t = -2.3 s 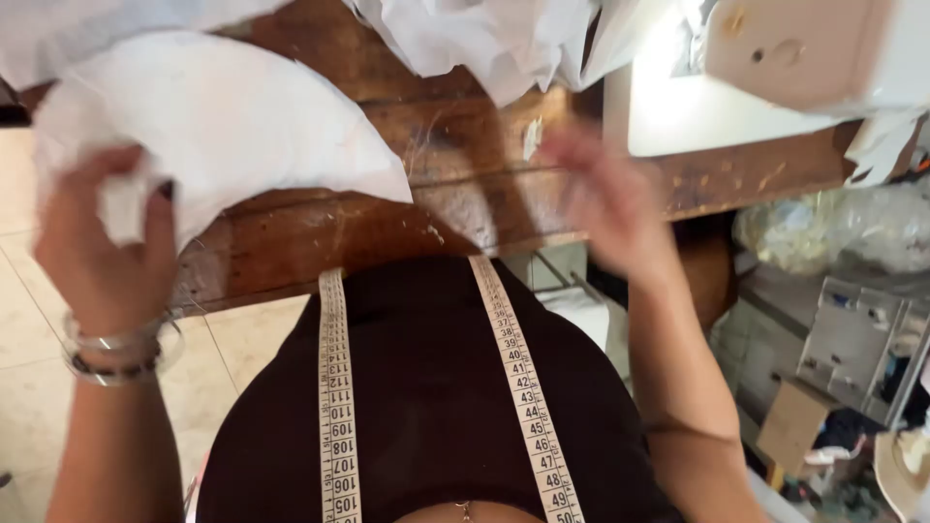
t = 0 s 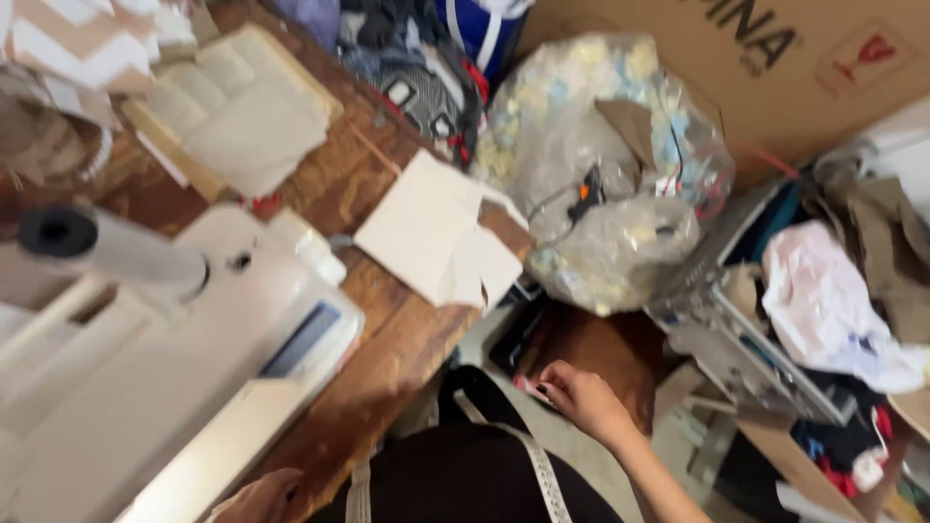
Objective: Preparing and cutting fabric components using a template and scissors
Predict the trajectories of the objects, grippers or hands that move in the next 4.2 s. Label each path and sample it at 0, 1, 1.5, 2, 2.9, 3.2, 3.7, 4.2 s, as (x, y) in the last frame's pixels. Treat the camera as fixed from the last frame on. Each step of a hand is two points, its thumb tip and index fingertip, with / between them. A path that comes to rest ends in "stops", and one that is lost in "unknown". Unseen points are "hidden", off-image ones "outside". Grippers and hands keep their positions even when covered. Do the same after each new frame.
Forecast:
blue and white striped fabric: hidden hidden hidden hidden outside (501, 2) outside outside
white fabric scraps: hidden outside outside outside outside (473, 3) outside outside
left hand: (290, 500)/(303, 475) (448, 199)/(414, 178) (448, 90)/(445, 50) outside (478, 4)/(475, 12) (475, 25)/(463, 40) (469, 8)/outside outside
right hand: (544, 389)/(544, 386) (469, 5)/outside (483, 40)/(484, 27) outside (485, 46)/(490, 51) (500, 7)/(509, 2) outside outside

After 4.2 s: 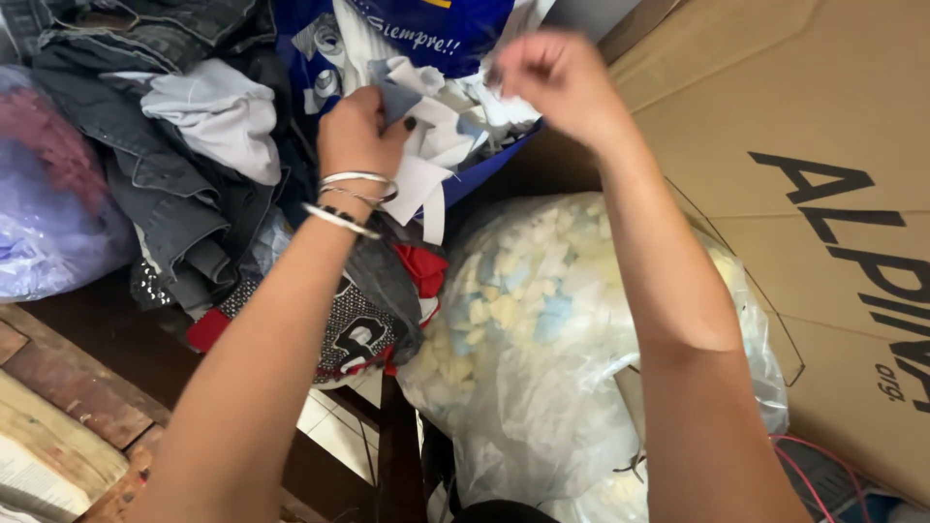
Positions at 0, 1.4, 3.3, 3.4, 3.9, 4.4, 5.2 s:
blue and white striped fabric: (414, 131) (397, 226) outside outside outside outside outside
left hand: (407, 124)/(380, 125) (367, 249)/(377, 248) outside/(322, 490) outside outside outside outside
right hand: (500, 71)/(495, 71) (435, 216)/(439, 223) outside outside outside outside outside

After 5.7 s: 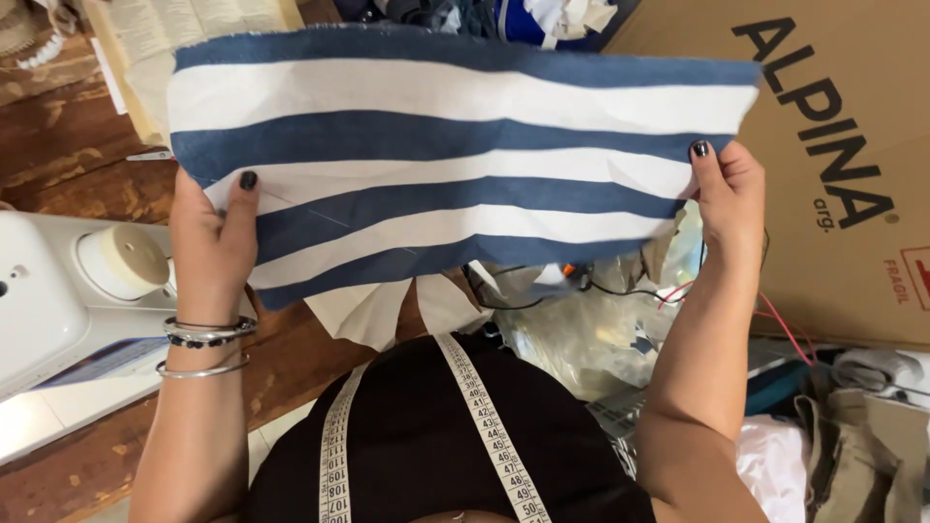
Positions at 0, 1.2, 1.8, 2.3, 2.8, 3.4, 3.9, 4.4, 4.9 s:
blue and white striped fabric: (465, 160) (430, 241) (407, 275) (430, 217) (335, 216) (232, 196) (282, 290) (446, 404) (391, 303)
left hand: (244, 172)/(219, 132) (368, 245)/(278, 163) (343, 295)/(342, 282) (355, 306)/(360, 272) (280, 246)/(340, 218) (209, 230)/(200, 176) (249, 368)/(261, 321) (367, 414)/(399, 391) (354, 342)/(358, 348)
right hand: (698, 146)/(692, 164) (530, 231)/(563, 169) (561, 251)/(553, 248) (576, 116)/(568, 140) (416, 315)/(397, 311) (409, 321)/(408, 227) (423, 283)/(414, 277) (515, 369)/(426, 353) (436, 367)/(418, 310)

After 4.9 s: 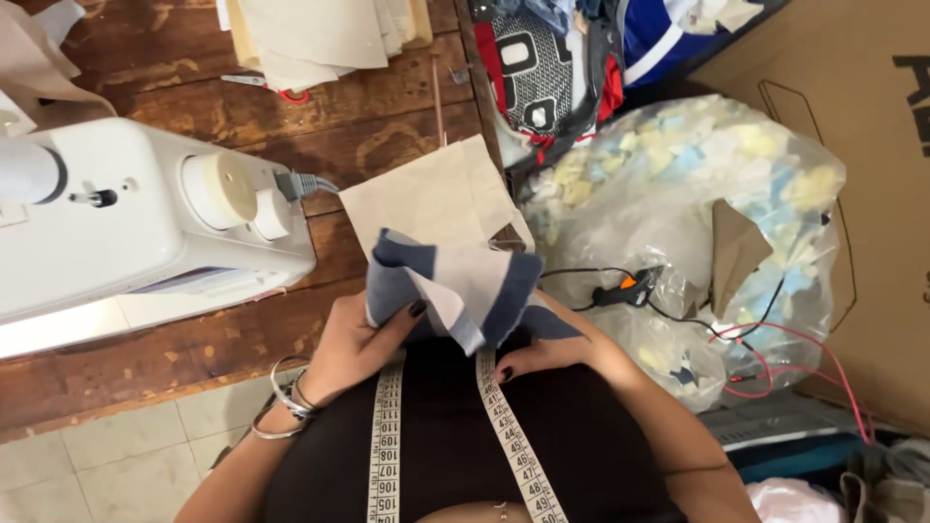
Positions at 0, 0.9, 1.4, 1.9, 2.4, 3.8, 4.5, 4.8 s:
blue and white striped fabric: (450, 288) (506, 240) (742, 195) (671, 127) outside outside outside outside
open book with yellowed pages: (327, 22) (327, 22) (327, 22) outside outside outside outside outside
left hand: (403, 316)/(405, 321) (467, 254)/(461, 241) (434, 85)/(424, 43) (418, 43)/(423, 13) (406, 8)/(411, 1) (429, 15)/(432, 5) (395, 5)/outside (393, 1)/outside
right hand: (482, 363)/(471, 297) (525, 258)/(531, 268) (671, 190)/(655, 178) (648, 132)/(636, 130) (593, 18)/(591, 12) (534, 15)/outside outside outside

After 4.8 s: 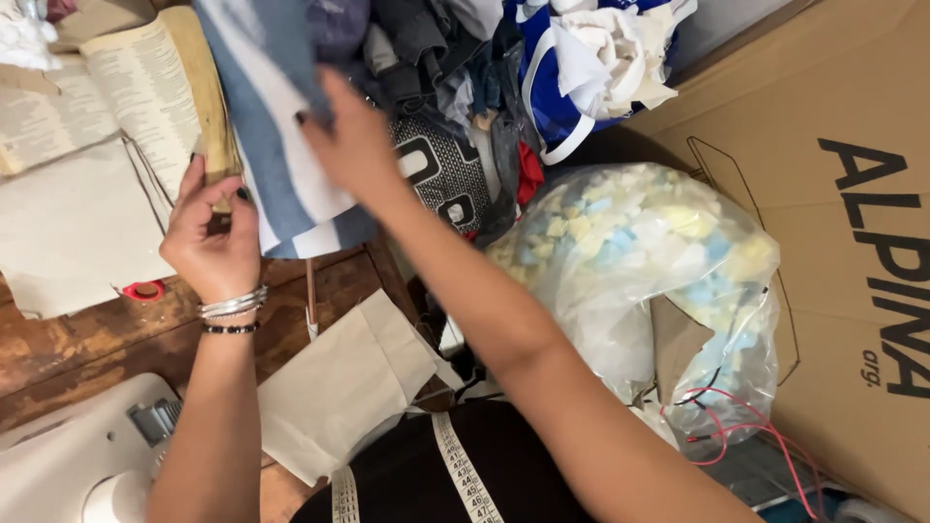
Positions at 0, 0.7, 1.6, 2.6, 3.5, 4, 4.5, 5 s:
blue and white striped fabric: (283, 131) (618, 11) (624, 74) (637, 90) hidden hidden hidden hidden
blue and white printed plastic bag: outside outside outside outside outside outside (836, 5) (848, 28)
open book with yellowed pages: (109, 116) (132, 126) stops
left hand: (231, 196)/(236, 175) (328, 218)/(316, 182) (333, 215)/(318, 171) (320, 219)/(310, 172) (407, 167)/(421, 133) (614, 8)/outside outside (566, 56)/outside
right hand: (303, 121)/(305, 73) (633, 63)/(620, 12) (574, 74)/(562, 74) outside (674, 132)/(615, 107) (621, 158)/(609, 151) (625, 189)/(620, 174) (659, 5)/outside

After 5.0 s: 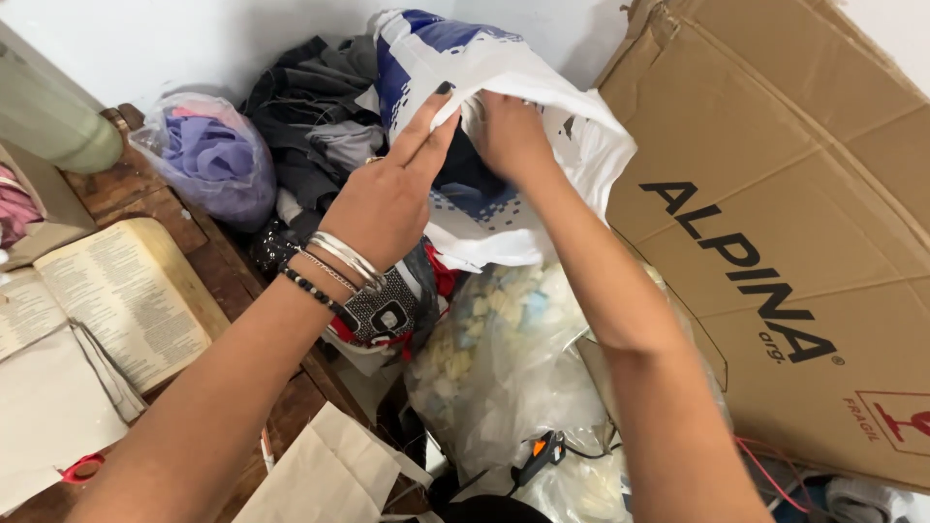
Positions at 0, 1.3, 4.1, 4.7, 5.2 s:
beige fabric piece: hidden (618, 146) outside hidden hidden
blue and white printed plastic bag: (501, 145) (480, 132) hidden hidden hidden
left hand: (404, 187)/(452, 112) (408, 164)/(460, 90) unknown
right hand: (475, 139)/(466, 96) (758, 133)/(764, 123) outside outside outside

